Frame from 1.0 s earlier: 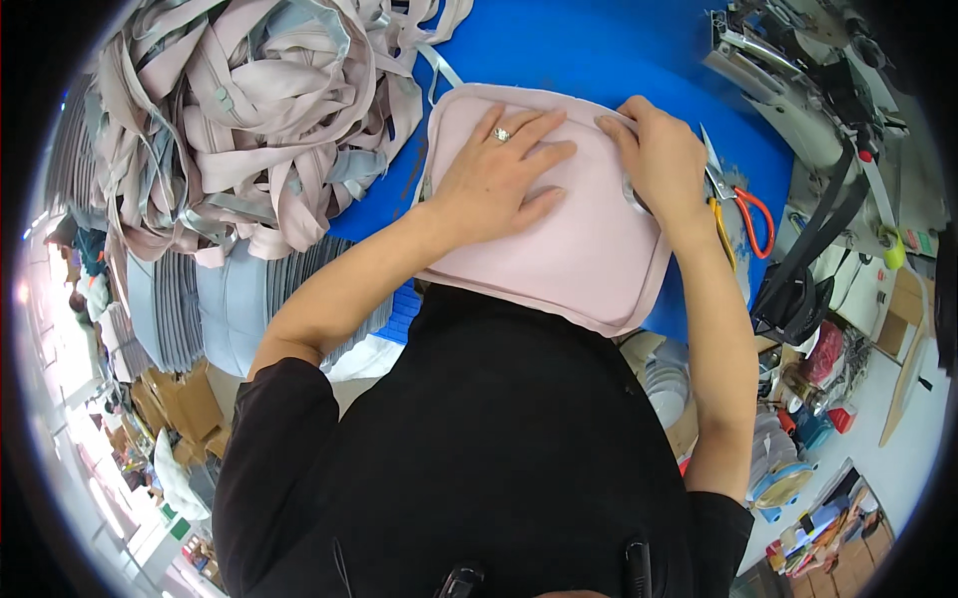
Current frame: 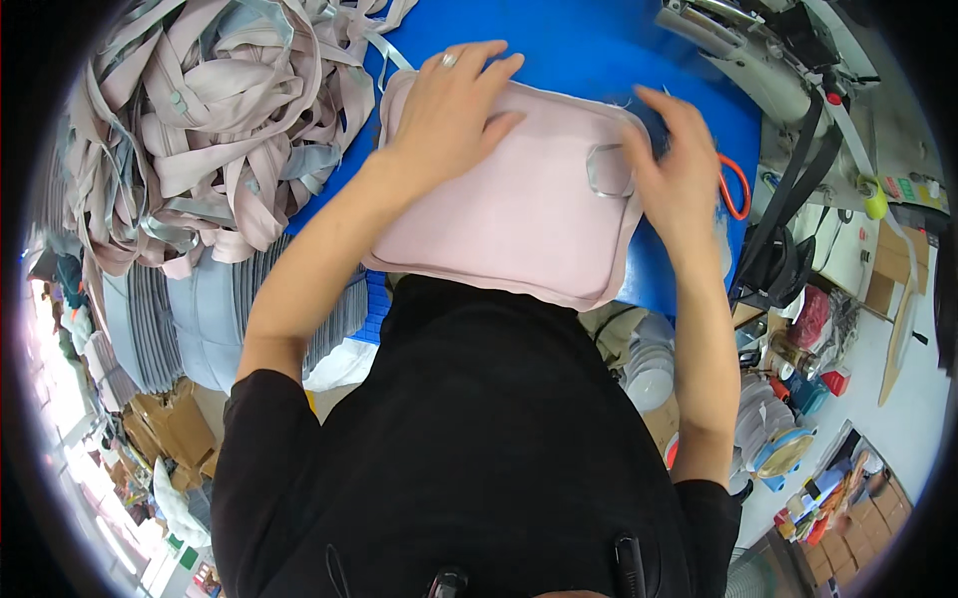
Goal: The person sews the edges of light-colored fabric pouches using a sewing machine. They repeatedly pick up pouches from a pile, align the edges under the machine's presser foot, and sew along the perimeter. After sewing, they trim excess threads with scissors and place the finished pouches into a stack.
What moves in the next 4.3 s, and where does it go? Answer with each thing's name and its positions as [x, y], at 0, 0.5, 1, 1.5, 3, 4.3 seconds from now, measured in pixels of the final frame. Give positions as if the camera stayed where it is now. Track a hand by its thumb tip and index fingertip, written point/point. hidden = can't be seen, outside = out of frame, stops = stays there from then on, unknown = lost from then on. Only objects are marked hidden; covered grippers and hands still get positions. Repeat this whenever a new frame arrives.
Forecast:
pink fabric pouch panel: [506, 194] [499, 227] [497, 234] [529, 176] [479, 120] [327, 270]
gray-blue fabric lining panel: hidden hidden hidden hidden [485, 275] [483, 243]
left hand: [509, 103]/[521, 61] [557, 138]/[524, 141] [561, 149]/[514, 160] [433, 201]/[446, 187] [391, 163]/[393, 154] [393, 166]/[366, 164]
right hand: [631, 126]/[644, 95] [574, 127]/[593, 157] [571, 139]/[590, 166] [577, 101]/[584, 95] [586, 224]/[586, 215] [609, 197]/[641, 194]

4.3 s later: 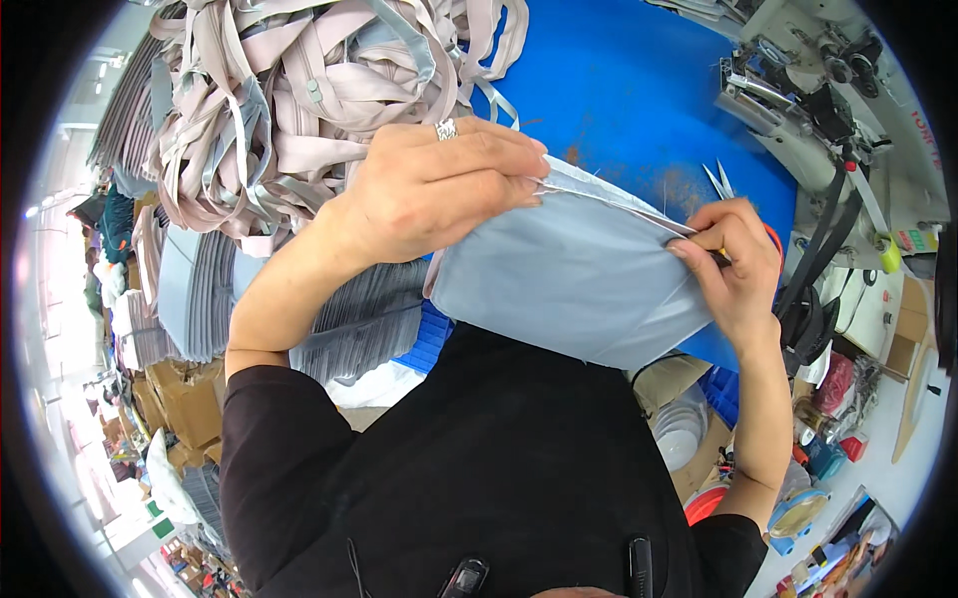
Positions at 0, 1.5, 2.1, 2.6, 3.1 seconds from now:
gray-blue fabric lining panel: [576, 272] [630, 124] [639, 112] [647, 107] [685, 74]
left hand: [519, 197]/[503, 191] [702, 35]/[727, 27] [714, 39]/[729, 33] [727, 37]/[730, 26] [692, 149]/[716, 124]
right hand: [671, 249]/[696, 248] [719, 136]/[702, 138] [729, 120]/[712, 122] [739, 108]/[722, 104] [735, 139]/[726, 132]

